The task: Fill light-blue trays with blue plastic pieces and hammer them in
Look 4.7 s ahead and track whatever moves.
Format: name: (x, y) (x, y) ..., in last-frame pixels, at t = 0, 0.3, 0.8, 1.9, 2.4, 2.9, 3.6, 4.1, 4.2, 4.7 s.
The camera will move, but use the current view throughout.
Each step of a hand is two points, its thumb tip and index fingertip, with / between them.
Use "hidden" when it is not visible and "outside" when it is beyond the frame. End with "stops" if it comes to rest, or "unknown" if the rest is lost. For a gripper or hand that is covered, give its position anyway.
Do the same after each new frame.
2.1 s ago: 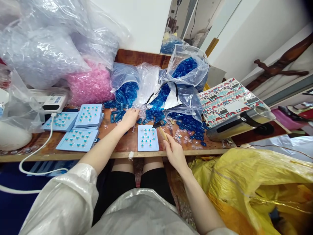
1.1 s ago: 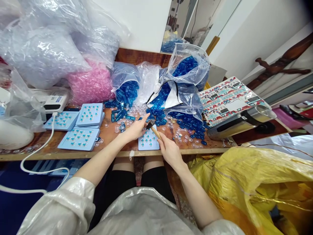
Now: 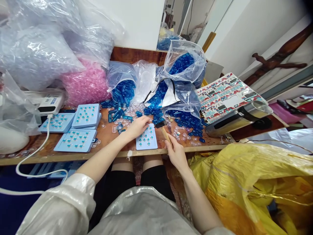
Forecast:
small hammer with wooden handle: (165, 134) (164, 134) (156, 130) (172, 131) (173, 131) (172, 133) (161, 133) (160, 131) (155, 131) (165, 134)
left hand: (146, 124)/(148, 125) (147, 129)/(148, 129) (146, 130)/(149, 118) (148, 130)/(152, 115) (157, 127)/(161, 126) (146, 125)/(147, 123) (148, 131)/(146, 127) (148, 130)/(146, 127) (147, 129)/(146, 126) (149, 131)/(151, 129)
right hand: (167, 141)/(165, 133) (166, 142)/(164, 134) (161, 138)/(158, 129) (173, 139)/(171, 130) (174, 140)/(174, 132) (174, 142)/(173, 134) (164, 141)/(161, 131) (162, 139)/(159, 128) (159, 139)/(157, 129) (167, 142)/(165, 133)

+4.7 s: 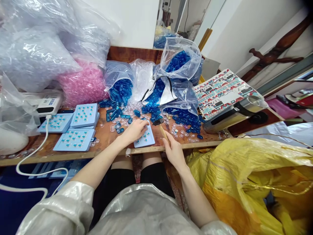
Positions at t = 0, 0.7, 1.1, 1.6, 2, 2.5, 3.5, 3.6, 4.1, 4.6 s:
small hammer with wooden handle: (163, 131) (163, 132) (163, 133) (151, 127) (159, 130) (162, 131) (158, 125) (153, 126) (164, 130) (162, 132)
left hand: (147, 129)/(149, 127) (142, 122)/(144, 121) (142, 123)/(147, 117) (142, 126)/(146, 112) (133, 128)/(138, 127) (134, 130)/(136, 131) (145, 125)/(146, 123) (145, 124)/(146, 123) (116, 123)/(119, 119) (136, 129)/(137, 127)
right hand: (165, 139)/(163, 130) (164, 140)/(163, 132) (165, 140)/(163, 133) (155, 134)/(153, 125) (161, 137)/(159, 129) (164, 139)/(162, 131) (158, 133)/(156, 124) (157, 134)/(156, 125) (165, 138)/(164, 130) (164, 140)/(163, 132)

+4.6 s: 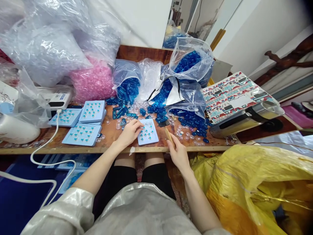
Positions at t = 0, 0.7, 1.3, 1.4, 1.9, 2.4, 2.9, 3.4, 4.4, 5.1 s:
small hammer with wooden handle: (168, 133) (167, 134) (166, 134) (165, 135) (162, 135) (157, 134) (162, 133) (163, 133) (166, 136) (165, 133)
left hand: (141, 128)/(143, 126) (146, 130)/(147, 132) (146, 130)/(148, 131) (147, 130)/(148, 131) (148, 133)/(149, 129) (148, 135)/(149, 124) (145, 134)/(149, 124) (141, 125)/(146, 118) (141, 120)/(143, 120) (150, 129)/(156, 121)
right hand: (169, 141)/(168, 133) (169, 142)/(168, 134) (167, 143)/(166, 133) (167, 143)/(165, 134) (165, 144)/(162, 134) (162, 143)/(158, 133) (165, 142)/(162, 132) (165, 142)/(163, 131) (168, 144)/(167, 135) (167, 141)/(165, 131)

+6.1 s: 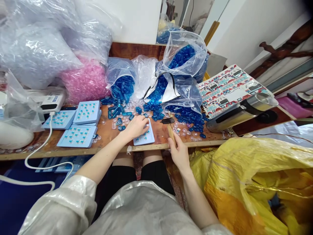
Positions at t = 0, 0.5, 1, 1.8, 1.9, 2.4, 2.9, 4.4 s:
small hammer with wooden handle: (171, 131) (159, 128) (162, 132) (160, 135) (159, 135) (150, 134) (155, 135) (155, 138)
left hand: (147, 126)/(147, 125) (147, 127)/(146, 126) (125, 119)/(127, 119) (135, 135)/(137, 136) (135, 136)/(137, 136) (134, 136)/(135, 129) (121, 129)/(123, 127) (123, 133)/(126, 132)
right hand: (171, 139)/(171, 131) (161, 137)/(159, 127) (164, 141)/(163, 133) (161, 143)/(160, 135) (161, 143)/(160, 135) (153, 144)/(150, 134) (158, 145)/(156, 135) (158, 147)/(157, 139)

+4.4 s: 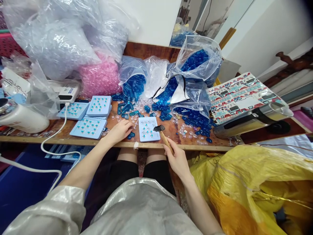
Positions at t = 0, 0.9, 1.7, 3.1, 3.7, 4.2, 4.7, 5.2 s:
small hammer with wooden handle: (163, 136) (166, 133) (168, 135) (167, 135) (154, 141) (171, 133) (170, 139) (172, 139)
left hand: (132, 129)/(134, 128) (138, 125)/(140, 123) (151, 132)/(154, 126) (138, 131)/(138, 128) (144, 138)/(145, 134) (161, 136)/(160, 121) (151, 133)/(153, 129) (156, 133)/(155, 131)
right hand: (166, 146)/(165, 138) (167, 143)/(166, 134) (170, 144)/(168, 135) (169, 144)/(167, 135) (159, 149)/(156, 140) (171, 144)/(170, 136) (172, 149)/(170, 140) (173, 148)/(172, 140)

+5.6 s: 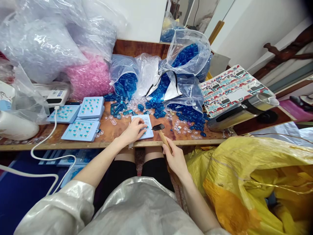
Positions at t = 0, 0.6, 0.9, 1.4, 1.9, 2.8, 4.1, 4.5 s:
small hammer with wooden handle: (162, 136) (153, 133) (164, 129) (166, 133) (161, 130) (155, 128) (161, 133) (160, 135)
left hand: (146, 130)/(147, 128) (144, 131)/(146, 129) (153, 139)/(152, 122) (121, 107)/(126, 105) (135, 124)/(139, 124) (126, 115)/(128, 113) (142, 135)/(144, 133) (141, 135)/(143, 134)
right hand: (164, 145)/(162, 136) (158, 141)/(156, 132) (165, 139)/(164, 132) (167, 142)/(166, 135) (163, 139)/(161, 132) (158, 136)/(155, 128) (163, 141)/(162, 133) (162, 144)/(160, 134)

